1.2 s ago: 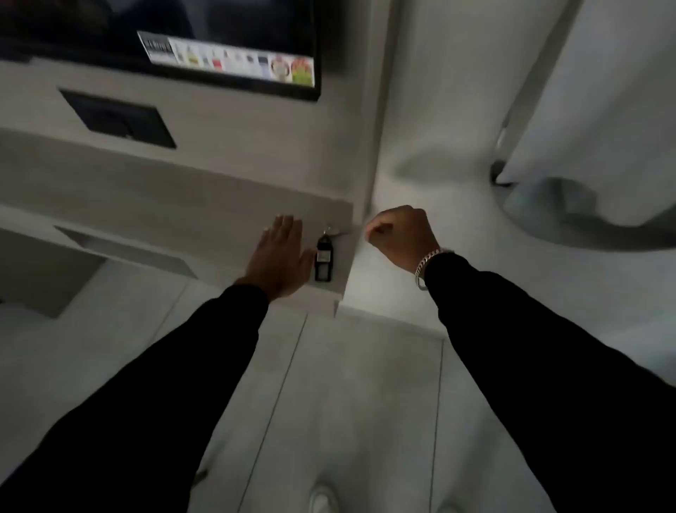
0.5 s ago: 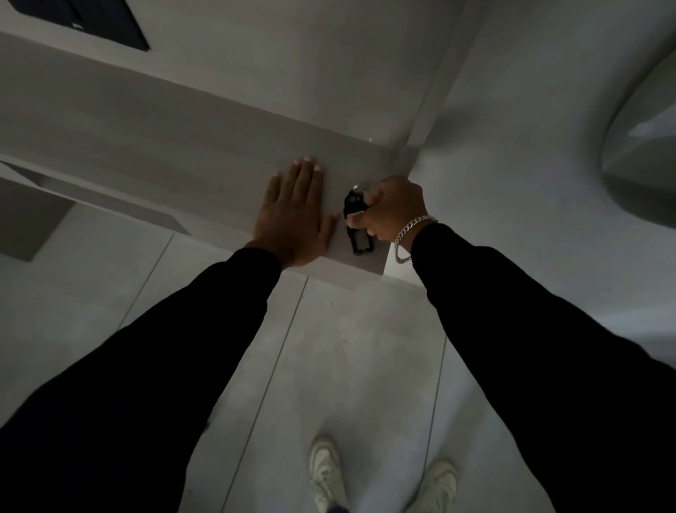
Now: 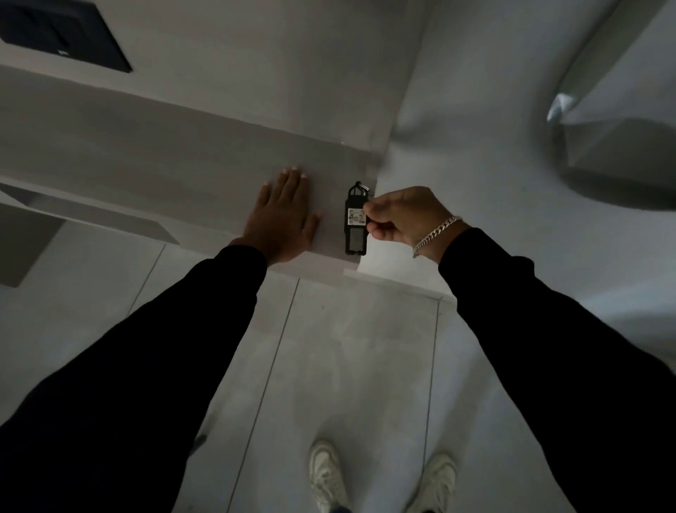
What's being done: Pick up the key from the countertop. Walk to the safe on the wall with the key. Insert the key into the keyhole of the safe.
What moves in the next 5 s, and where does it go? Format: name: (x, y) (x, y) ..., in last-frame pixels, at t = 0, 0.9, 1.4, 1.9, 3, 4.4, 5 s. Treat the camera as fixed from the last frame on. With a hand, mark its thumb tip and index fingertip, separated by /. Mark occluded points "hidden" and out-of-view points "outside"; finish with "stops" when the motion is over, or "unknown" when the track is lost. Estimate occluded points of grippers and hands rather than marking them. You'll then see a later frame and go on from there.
key with black tag: (357, 219) outside outside outside hidden hidden hidden
left hand: (316, 211)/(300, 174) outside outside outside unknown
right hand: (365, 210)/(366, 211) outside outside outside unknown

